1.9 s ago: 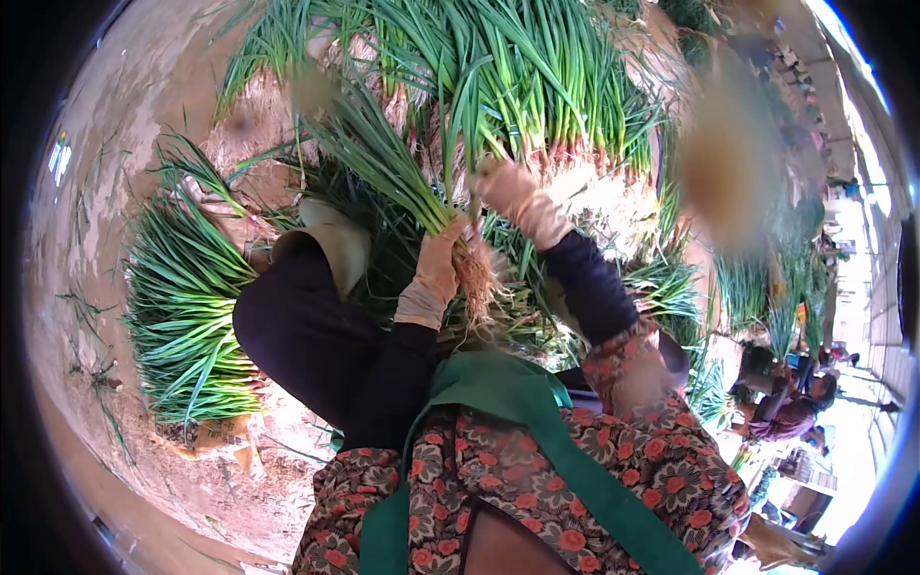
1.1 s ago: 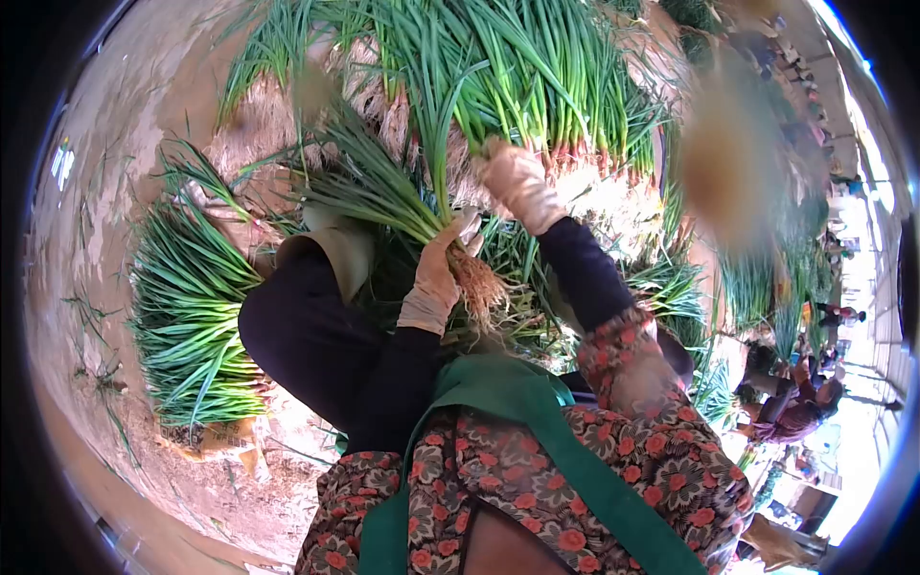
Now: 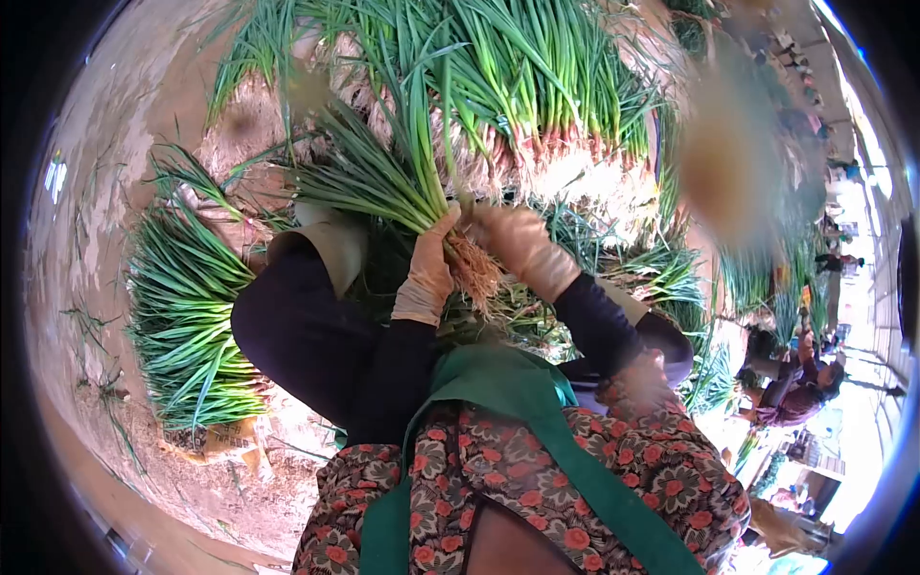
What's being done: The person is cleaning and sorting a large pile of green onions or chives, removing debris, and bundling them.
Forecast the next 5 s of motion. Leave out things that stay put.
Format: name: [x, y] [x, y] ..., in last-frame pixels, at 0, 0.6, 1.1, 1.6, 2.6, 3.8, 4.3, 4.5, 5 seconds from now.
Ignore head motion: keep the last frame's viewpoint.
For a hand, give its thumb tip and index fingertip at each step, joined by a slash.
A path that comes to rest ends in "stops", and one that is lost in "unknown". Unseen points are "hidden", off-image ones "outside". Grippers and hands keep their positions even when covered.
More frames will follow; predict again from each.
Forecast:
bunch of green onions with roots: [405, 193] [416, 190] [416, 192] [415, 167] [419, 171] [416, 175] [420, 181] [415, 177] [423, 184]
left hand: [452, 212]/[458, 211] [456, 214]/[468, 213] [450, 212]/[460, 219] [451, 194]/[461, 194] [457, 205]/[472, 198] [457, 204]/[468, 203] [452, 202]/[456, 223] [442, 199]/[452, 215] [466, 209]/[480, 213]
right hand: [479, 220]/[486, 211] [483, 238]/[478, 249] [495, 209]/[493, 203] [509, 169]/[517, 161] [513, 116]/[521, 122] [504, 126]/[516, 117] [505, 237]/[501, 229] [511, 209]/[514, 197] [499, 214]/[498, 201]

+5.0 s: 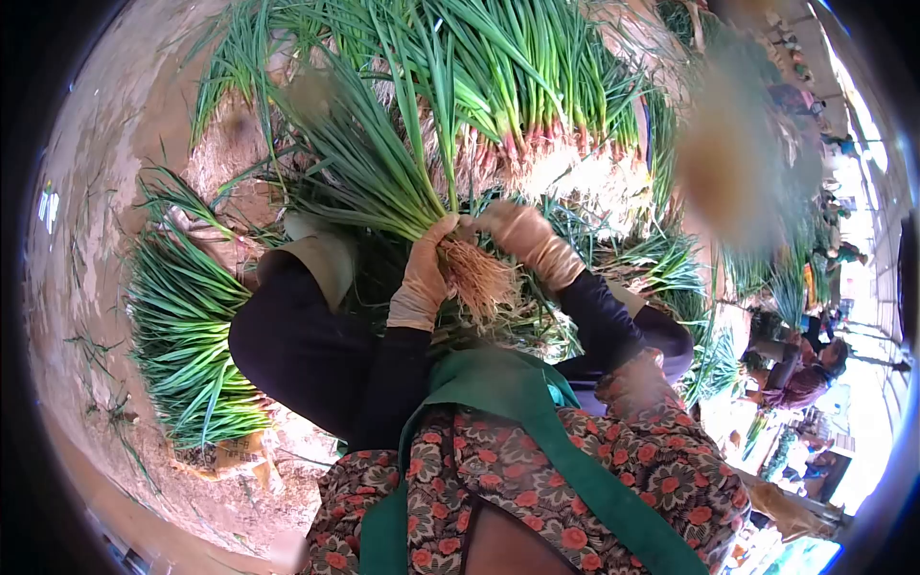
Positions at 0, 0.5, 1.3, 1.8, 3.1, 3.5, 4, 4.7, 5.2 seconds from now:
bunch of green onions with roots: [402, 197] [401, 200] [410, 198] [412, 197] [416, 225] [422, 204] [430, 206] [412, 183] [410, 184]
left hand: [447, 219]/[462, 222] [445, 226]/[460, 229] [455, 224]/[467, 224] [453, 222]/[465, 219] [418, 256]/[441, 253] [428, 244]/[442, 237] [450, 238]/[463, 237] [429, 215]/[455, 214] [435, 216]/[456, 208]
right hand: [484, 219]/[482, 205] [491, 223]/[498, 219] [498, 224]/[491, 208] [486, 248]/[485, 237] [452, 278]/[454, 268] [500, 249]/[504, 248] [501, 245]/[508, 241] [475, 212]/[477, 195] [502, 243]/[510, 237]

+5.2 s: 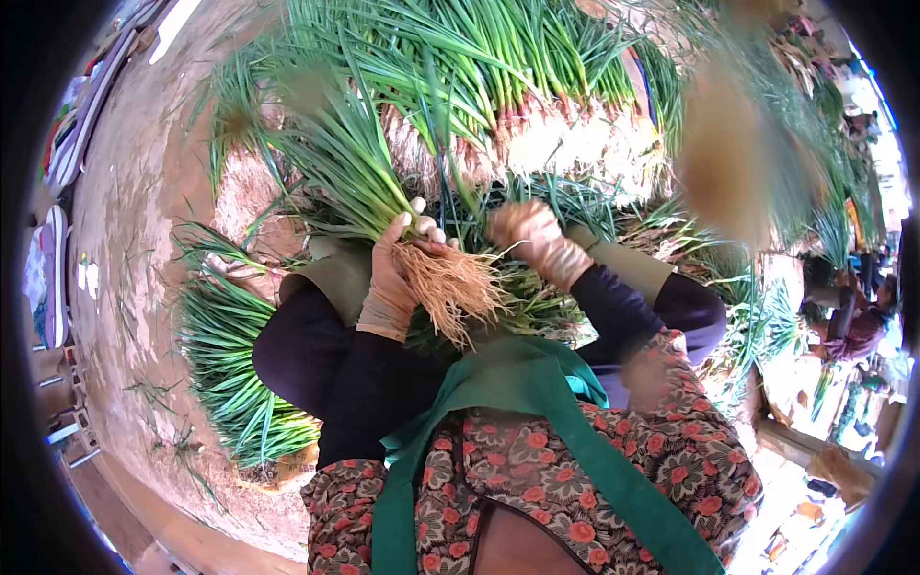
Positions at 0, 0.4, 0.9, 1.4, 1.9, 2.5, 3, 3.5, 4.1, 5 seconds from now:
bunch of green onions with roots: [372, 194] [375, 194] [359, 193] [374, 196] [384, 206] [373, 196] [368, 188] [396, 184] [400, 184] [401, 196]
left hand: [402, 217]/[422, 206] [406, 217]/[431, 204] [384, 215]/[405, 199] [410, 217]/[428, 212] [422, 230]/[434, 236] [371, 237]/[392, 233] [382, 221]/[409, 206] [429, 218]/[450, 215] [436, 218]/[454, 212] [424, 225]/[442, 224]
right hand: [495, 229]/[503, 222] [504, 195]/[502, 187] [499, 285]/[499, 278] [455, 253]/[450, 236] [446, 194]/[439, 205] [450, 210]/[451, 196] [533, 187]/[530, 180] [485, 190]/[482, 171] [469, 218]/[463, 205] [440, 199]/[436, 211]

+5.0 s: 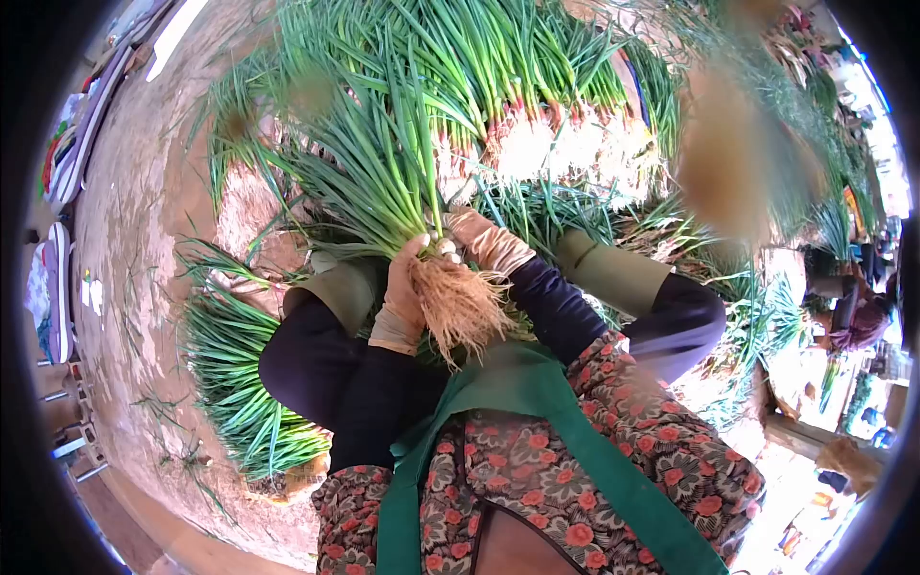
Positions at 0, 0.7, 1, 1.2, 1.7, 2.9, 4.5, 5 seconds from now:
bunch of green onions with roots: [397, 210] [390, 192] [399, 204] [404, 201] [398, 208] [413, 206] [405, 200] [403, 206]
left hand: [420, 237]/[438, 235] [406, 229]/[438, 213] [419, 238]/[443, 238] [420, 233]/[440, 235] [408, 235]/[436, 240] [434, 241]/[458, 249] [431, 236]/[454, 237] [424, 239]/[446, 244]
right hand: [436, 211]/[433, 223] [482, 146]/[493, 139] [480, 236]/[456, 231] [467, 219]/[449, 229] [472, 186]/[455, 187] [472, 216]/[478, 214] [471, 235]/[463, 228] [447, 205]/[442, 217]

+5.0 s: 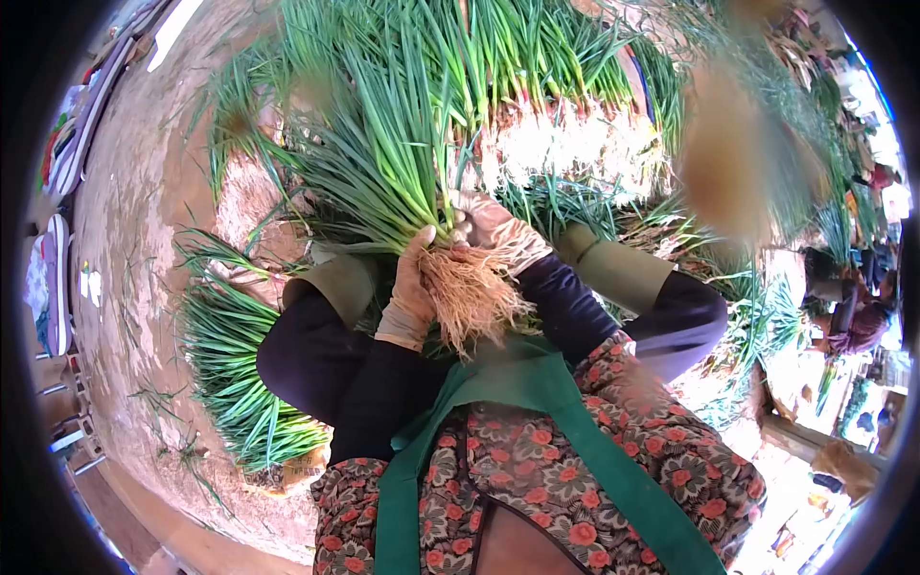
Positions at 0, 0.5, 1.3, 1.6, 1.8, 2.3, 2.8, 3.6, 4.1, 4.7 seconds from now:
bunch of green onions with roots: [407, 197] [393, 188] [420, 200] [415, 198] [415, 199] [414, 194] [373, 208] [413, 195] stops
left hand: [428, 231]/[450, 236] [404, 227]/[439, 210] [451, 236]/[471, 240] [442, 235]/[469, 243] [433, 232]/[460, 246] [420, 234]/[446, 238] [369, 247]/[396, 239] [431, 225]/[465, 237] stops
right hand: [451, 196]/[446, 209] [485, 142]/[484, 137] [467, 176]/[460, 182] [471, 193]/[465, 198] [480, 200]/[466, 206] [462, 190]/[449, 193] [490, 180]/[490, 190] [485, 276]/[463, 257] [481, 181]/[479, 192] [483, 242]/[473, 230]

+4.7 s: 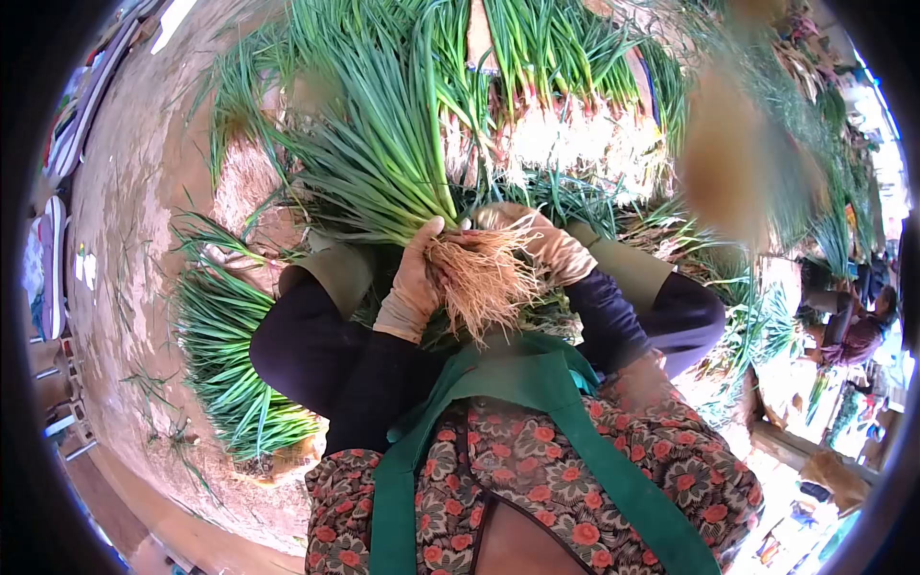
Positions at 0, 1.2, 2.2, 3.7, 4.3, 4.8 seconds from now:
bunch of green onions with roots: [411, 187] [414, 181] [411, 186] [388, 196] [420, 192] [267, 245]
left hand: [435, 222]/[466, 229] [435, 216]/[469, 224] [424, 222]/[460, 228] [383, 237]/[427, 224] [439, 227]/[469, 233] [232, 318]/[239, 239]
right hand: [486, 234]/[476, 222] [468, 192]/[467, 188] [465, 214]/[468, 210] [503, 138]/[501, 149] [459, 188]/[456, 178] [564, 231]/[571, 216]

